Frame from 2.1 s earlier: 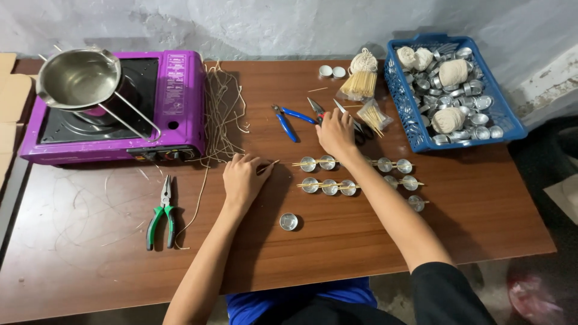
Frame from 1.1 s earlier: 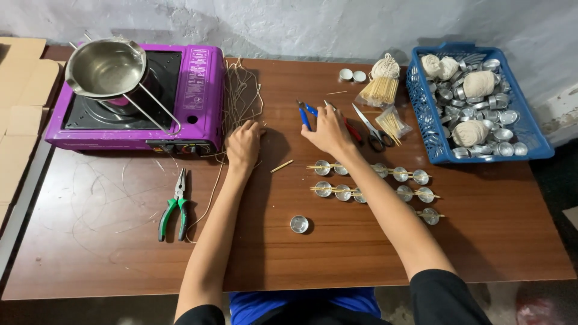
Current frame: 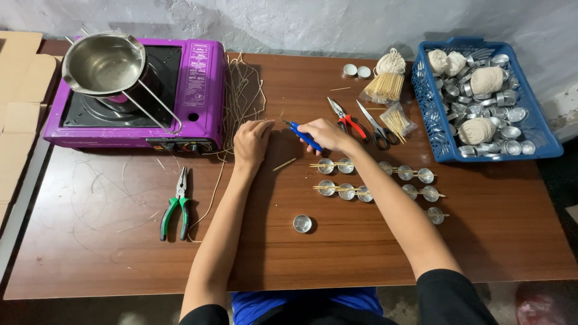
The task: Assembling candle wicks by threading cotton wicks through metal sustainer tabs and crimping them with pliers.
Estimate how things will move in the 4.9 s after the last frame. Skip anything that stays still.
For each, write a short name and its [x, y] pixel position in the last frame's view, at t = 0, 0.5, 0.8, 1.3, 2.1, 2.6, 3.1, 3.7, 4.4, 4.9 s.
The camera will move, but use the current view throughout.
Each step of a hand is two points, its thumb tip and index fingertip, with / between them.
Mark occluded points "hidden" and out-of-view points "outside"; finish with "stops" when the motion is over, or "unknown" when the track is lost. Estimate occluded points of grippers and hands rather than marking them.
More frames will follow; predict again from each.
blue-handled wire cutters: [303, 135] [301, 136] [299, 135] [294, 133] [298, 128] [314, 134] [310, 139] [305, 110] stops
left hand: [270, 126]/[272, 124] [271, 125]/[270, 122] [273, 126]/[272, 122] [272, 126]/[272, 122] [270, 126]/[270, 123] [272, 127]/[273, 114] [282, 124]/[284, 120] [265, 131]/[262, 125] [265, 126]/[261, 123] [266, 138]/[259, 133]
right hand: [298, 129]/[302, 141] [293, 131]/[300, 145] [292, 132]/[299, 144] [294, 133]/[300, 146] [297, 131]/[303, 138] [315, 141]/[318, 133] [312, 148]/[315, 136] [301, 120]/[318, 108] stops

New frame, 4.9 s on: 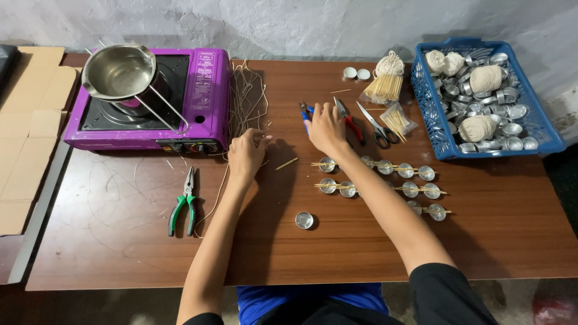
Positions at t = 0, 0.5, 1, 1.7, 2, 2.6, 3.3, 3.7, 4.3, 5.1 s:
black-handled scissors: [377, 125] [377, 125] [376, 123] [377, 125] [380, 118] [301, 169] [297, 172] [298, 175] [298, 177] [375, 111]
length of waxed cotton wick: [264, 164] [261, 164] [279, 141] [277, 142] [282, 143] [286, 156] [289, 157] [290, 158] [291, 159] hidden
left hand: [270, 138]/[262, 134] [260, 167]/[252, 163] [279, 143]/[281, 139] [277, 147]/[278, 142] [282, 148]/[275, 143] [287, 157]/[270, 151] [289, 159]/[274, 151] [291, 162]/[275, 152] [292, 161]/[275, 151] [267, 163]/[264, 158]
right hand: [306, 124]/[319, 107] [348, 130]/[358, 122] [374, 136]/[377, 127] [380, 143]/[383, 130] [382, 138]/[383, 117] [297, 188]/[298, 182] [289, 190]/[295, 190] [293, 191]/[301, 197] [296, 192]/[303, 200] [380, 132]/[383, 121]

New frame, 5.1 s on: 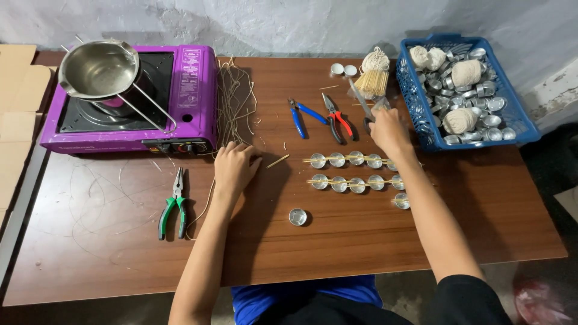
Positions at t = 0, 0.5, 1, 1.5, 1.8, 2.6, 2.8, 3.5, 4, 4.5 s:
black-handled scissors: [364, 107] [361, 121] stops
pair of wooden toothpicks: [277, 162] [277, 162] [277, 162] [277, 162] [277, 162] [276, 162] [276, 160] [316, 133] [312, 142] [309, 143]
short snippet of cotton wick: [284, 145] [284, 145] [284, 145] [284, 147] [280, 145] [266, 153] [267, 149] [308, 128] [306, 138] [304, 140]
left hand: [258, 161]/[255, 156] [275, 166]/[269, 162] [273, 165]/[271, 162] [266, 159]/[260, 157] [275, 154]/[271, 147] [264, 151]/[258, 153] [265, 150]/[261, 150] [305, 126]/[304, 123] [305, 139]/[303, 133] [305, 144]/[303, 137]
right hand: [369, 127]/[372, 116] [364, 136]/[368, 129] [325, 130]/[320, 130] [287, 145]/[289, 142] [285, 146]/[288, 144] [281, 162]/[283, 156] [281, 161]/[284, 157] [319, 143]/[320, 135] [318, 151]/[316, 144] [317, 151]/[314, 146]

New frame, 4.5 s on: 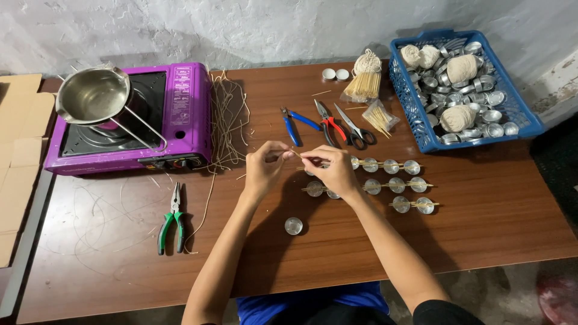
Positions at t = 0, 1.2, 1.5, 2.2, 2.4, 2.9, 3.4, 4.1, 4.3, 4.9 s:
pair of wooden toothpicks: [296, 153] [294, 156] [293, 158] [292, 162] [292, 159] [292, 159] [291, 159] [291, 163] stops
short snippet of cotton wick: [292, 150] [290, 153] [290, 157] [292, 163] stops
left hand: [293, 153]/[290, 147] [289, 156]/[290, 149] [294, 160]/[290, 152] [297, 160]/[294, 156] [295, 160]/[293, 159] [297, 161]/[294, 159] [296, 160]/[292, 160] [292, 160]/[291, 154] stops

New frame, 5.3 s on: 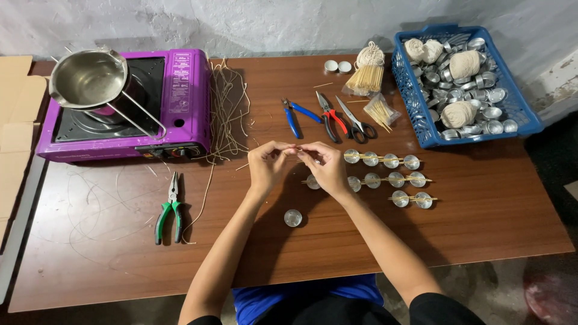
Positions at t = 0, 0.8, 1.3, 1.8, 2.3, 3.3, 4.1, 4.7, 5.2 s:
pair of wooden toothpicks: [297, 149] [299, 153] [299, 153] [299, 154] [304, 160] [292, 211] [291, 217] [293, 217] [310, 213]
aluminium tealight cup: [293, 218] [293, 218] [293, 218] [293, 218] [293, 218] [293, 218] [293, 218] [293, 218] [310, 213]
short snippet of cotton wick: [297, 149] [299, 153] [299, 153] [299, 154] [304, 160] [292, 212] [292, 217] [293, 217] [310, 213]
left hand: [297, 148]/[294, 149] [300, 153]/[296, 155] [300, 153]/[296, 155] [300, 154]/[293, 156] [301, 164]/[295, 166] [280, 220]/[280, 212] [279, 225]/[279, 216] [285, 231]/[279, 213] [289, 232]/[283, 211]
right hand: [296, 154]/[298, 148] [302, 151]/[300, 150] [302, 151]/[299, 149] [302, 151]/[300, 150] [311, 160]/[308, 159] [302, 212]/[299, 209] [302, 217]/[300, 215] [299, 232]/[296, 208] [311, 224]/[310, 204]

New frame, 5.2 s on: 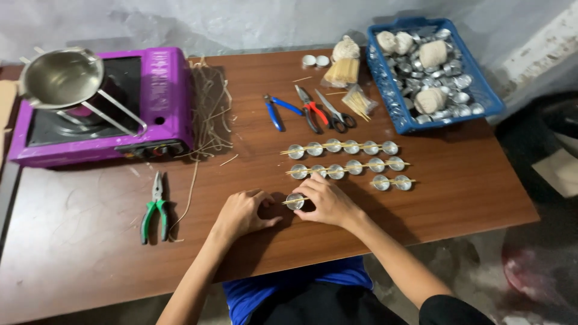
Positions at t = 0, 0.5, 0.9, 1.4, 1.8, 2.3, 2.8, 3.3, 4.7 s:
pair of wooden toothpicks: [295, 201] [352, 186] [359, 183] stops
aluminium tealight cup: [295, 201] [353, 185] [359, 183] stops
short snippet of cotton wick: [295, 201] [352, 186] [359, 183] stops
left hand: [276, 222]/[270, 203] [289, 185]/[284, 181] [278, 179]/[275, 177] [277, 176]/[274, 176] [277, 176]/[274, 175] [277, 176]/[274, 176] [279, 175]/[275, 174] [274, 162]/[272, 162] [272, 157]/[269, 160]
right hand: [298, 212]/[295, 193] [354, 195]/[355, 176] [362, 192]/[363, 174] [364, 194]/[365, 177] [366, 196]/[368, 180] [367, 196]/[369, 178] [368, 196]/[374, 172] [438, 81]/[439, 74] [411, 78]/[419, 65]

